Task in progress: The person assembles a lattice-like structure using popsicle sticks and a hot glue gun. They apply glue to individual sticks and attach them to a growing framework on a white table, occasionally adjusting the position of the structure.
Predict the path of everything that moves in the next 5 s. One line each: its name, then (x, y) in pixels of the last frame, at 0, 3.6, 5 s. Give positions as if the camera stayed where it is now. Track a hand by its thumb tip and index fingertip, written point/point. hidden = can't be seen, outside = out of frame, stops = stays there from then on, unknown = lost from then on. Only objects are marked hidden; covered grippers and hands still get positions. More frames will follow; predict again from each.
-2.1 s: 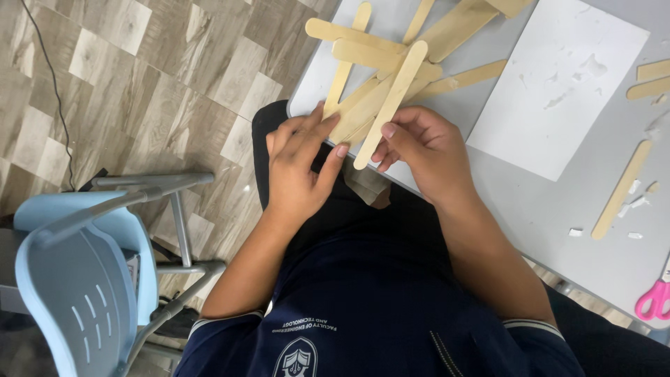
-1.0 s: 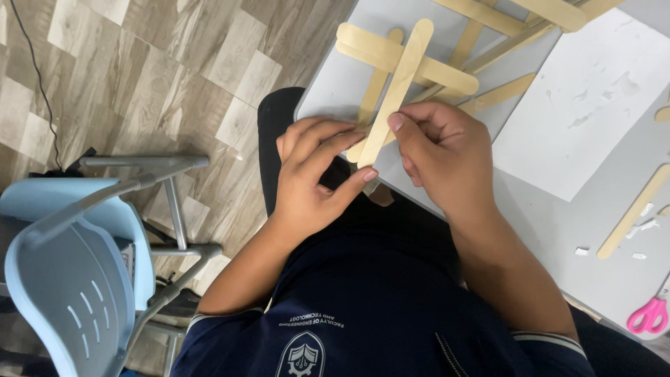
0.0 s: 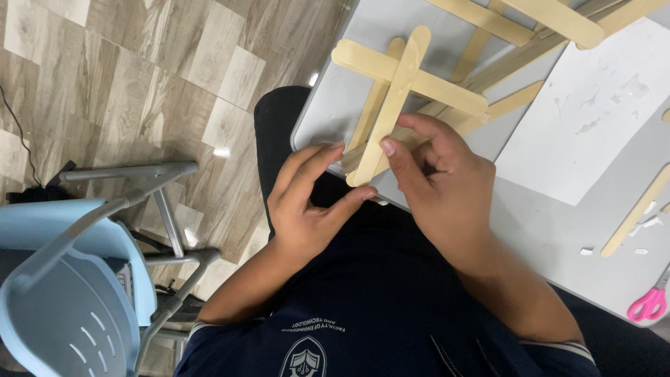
wooden popsicle stick: (390, 106) outside outside
left hand: (371, 191)/(340, 148) outside unknown
right hand: (386, 143)/(401, 119) outside outside

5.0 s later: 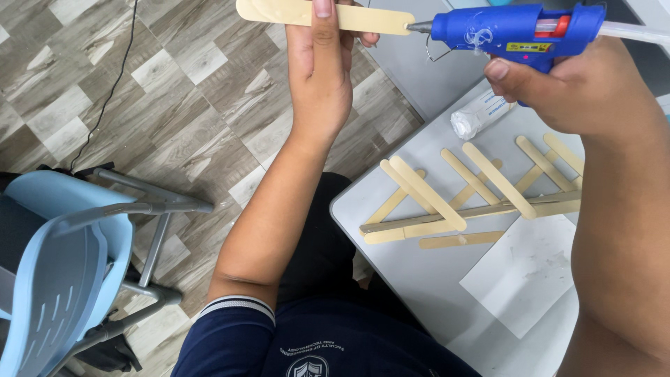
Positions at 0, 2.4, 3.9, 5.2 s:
wooden popsicle stick: (325, 15) (377, 228) (406, 205) (408, 208)
left hand: (321, 4)/(347, 16) (408, 248)/(388, 212) (362, 250)/(372, 252) (371, 247)/(369, 256)
right hand: (495, 72)/(504, 72) (478, 224)/(498, 180) (428, 178)/(425, 171) (434, 177)/(432, 170)

